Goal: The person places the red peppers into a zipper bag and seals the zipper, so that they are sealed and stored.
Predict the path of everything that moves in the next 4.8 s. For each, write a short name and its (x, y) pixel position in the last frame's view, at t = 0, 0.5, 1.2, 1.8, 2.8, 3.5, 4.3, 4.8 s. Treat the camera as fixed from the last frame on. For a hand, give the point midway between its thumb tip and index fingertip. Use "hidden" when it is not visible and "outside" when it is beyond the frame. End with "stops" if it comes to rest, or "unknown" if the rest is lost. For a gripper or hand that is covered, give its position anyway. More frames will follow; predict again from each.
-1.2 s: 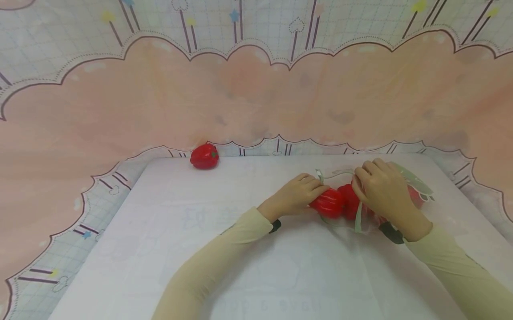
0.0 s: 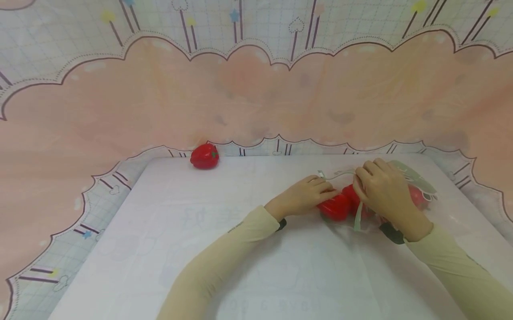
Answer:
red bell pepper: (356, 201) (359, 201) (362, 202) (368, 208) stops
left hand: (325, 197) (328, 199) (325, 189) (320, 188) (296, 181) (255, 159) (214, 154) (204, 152)

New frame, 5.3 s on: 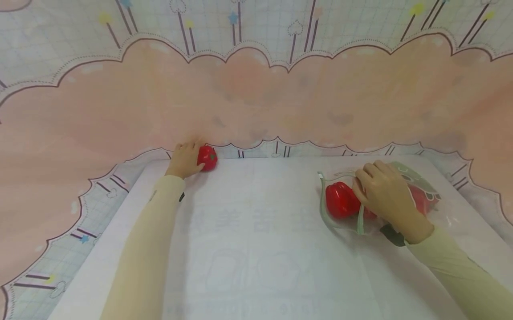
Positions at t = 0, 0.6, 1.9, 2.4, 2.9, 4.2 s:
red bell pepper: (204, 158) (204, 158) (205, 161) (207, 162) (215, 162) (265, 180)
left hand: (199, 154) (198, 155) (196, 158) (198, 161) (205, 163) (254, 178)

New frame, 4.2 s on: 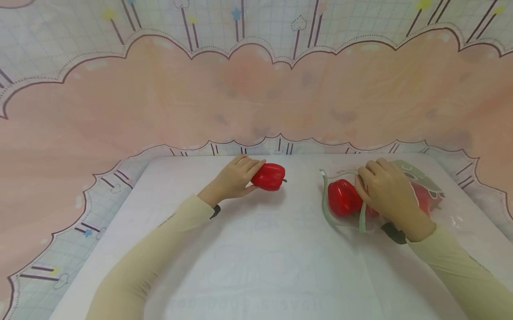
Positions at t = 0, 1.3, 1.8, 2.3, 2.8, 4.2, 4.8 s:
red bell pepper: (343, 197) (343, 197) (348, 198) (352, 202) (355, 204) (349, 190) (349, 190)
red bell pepper: (268, 177) (319, 197) (324, 197) (332, 198) (338, 196) (337, 200) (333, 198)
left hand: (257, 175) (309, 195) (314, 196) (322, 196) (326, 193) (326, 196) (323, 196)

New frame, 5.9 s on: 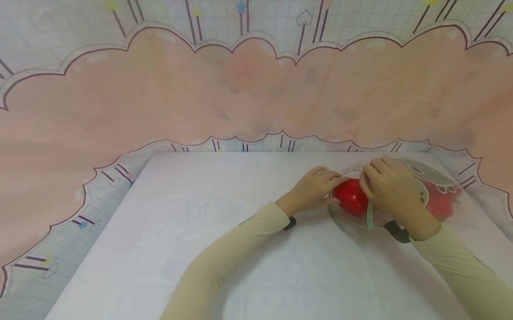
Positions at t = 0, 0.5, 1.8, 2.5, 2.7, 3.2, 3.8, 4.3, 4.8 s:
red bell pepper: (351, 196) (353, 211) (349, 207) (349, 208) (350, 209) (354, 213) (359, 217) stops
left hand: (338, 190) (338, 201) (321, 201) (334, 197) (335, 201) (338, 207) (340, 212) (332, 213) (325, 202)

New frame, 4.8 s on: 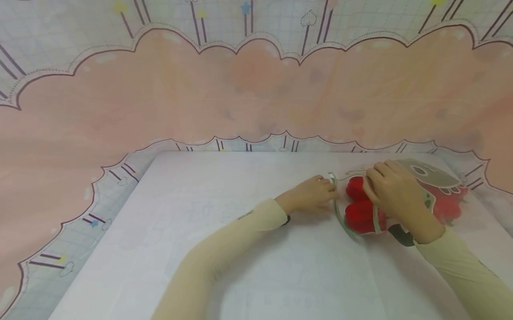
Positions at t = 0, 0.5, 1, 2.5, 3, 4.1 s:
red bell pepper: (358, 188) (356, 189) (355, 188) (347, 188) (342, 192) hidden
red bell pepper: (363, 216) (363, 217) (361, 223) (357, 220) (352, 223) (351, 223)
clear zipper bag with green dinosaur print: (403, 196) (401, 197) (395, 200) (381, 196) (375, 197) (372, 196)
left hand: (329, 203) (324, 176) (319, 175) (316, 167) (305, 171) (311, 168)
right hand: (363, 177) (359, 182) (345, 196) (354, 201) (340, 212) (320, 179)

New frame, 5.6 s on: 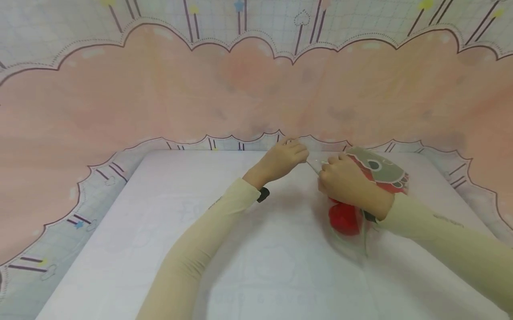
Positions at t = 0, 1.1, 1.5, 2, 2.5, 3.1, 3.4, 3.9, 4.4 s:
red bell pepper: hidden hidden (336, 175) (337, 173) (332, 173) (327, 173) (321, 172) (313, 168) (308, 164)
red bell pepper: (345, 219) (351, 214) (343, 210) (347, 207) (350, 211) (337, 203) (332, 199) (323, 194) (313, 186)
clear zipper bag with green dinosaur print: (361, 191) (364, 191) (360, 190) (360, 189) (360, 189) (357, 185) (353, 184) (347, 180) (341, 179)
left hand: (300, 158) (315, 170) (312, 167) (315, 169) (315, 170) (298, 163) (292, 160) (287, 152) (284, 149)
right hand: (322, 179) (328, 181) (335, 199) (336, 187) (321, 177) (330, 193) (333, 199) (324, 210) (297, 206)

